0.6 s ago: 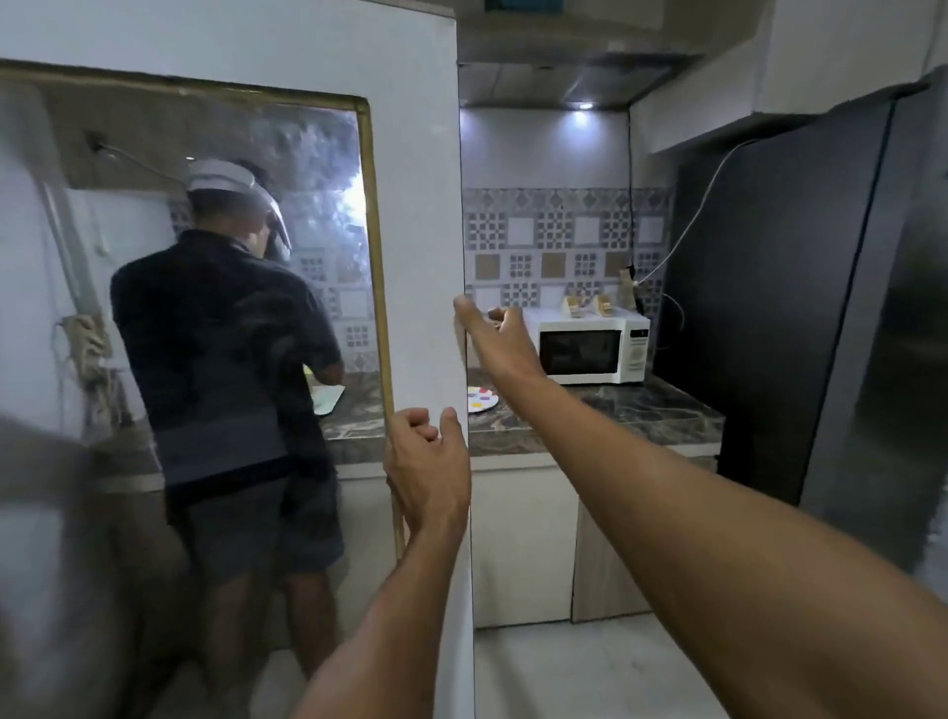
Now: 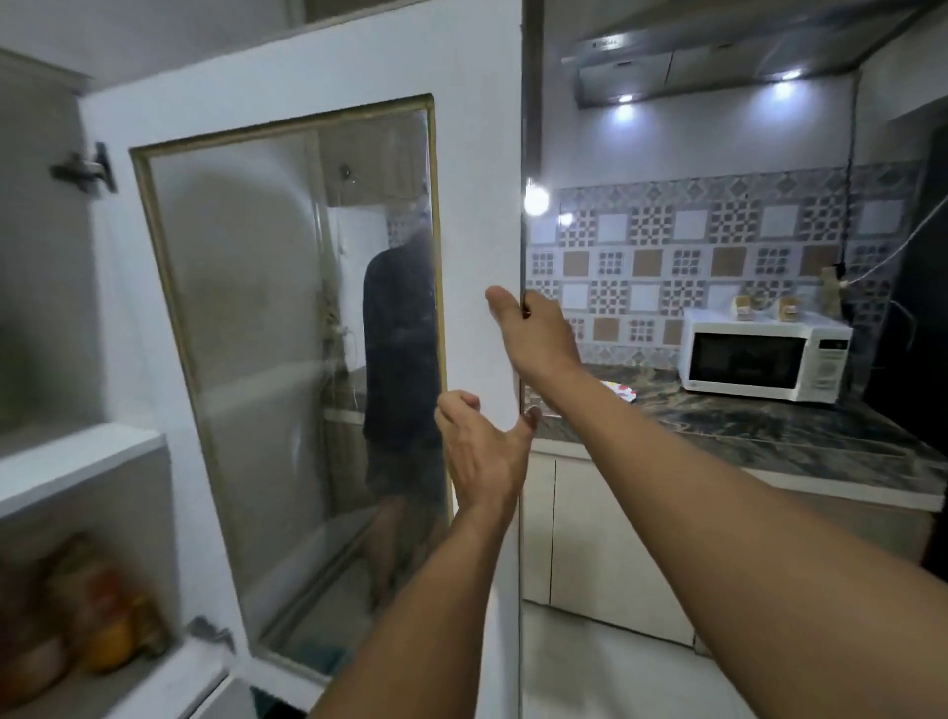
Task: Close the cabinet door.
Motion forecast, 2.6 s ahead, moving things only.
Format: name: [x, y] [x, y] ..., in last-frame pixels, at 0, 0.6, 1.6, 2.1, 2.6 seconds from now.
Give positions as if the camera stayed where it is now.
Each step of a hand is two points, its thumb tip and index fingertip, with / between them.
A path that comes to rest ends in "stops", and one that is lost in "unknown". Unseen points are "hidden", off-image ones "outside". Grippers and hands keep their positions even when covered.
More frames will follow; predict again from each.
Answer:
wood-framed glass cabinet door: [314, 397] outside outside outside outside
left hand: [537, 407]/[481, 397] outside outside unknown

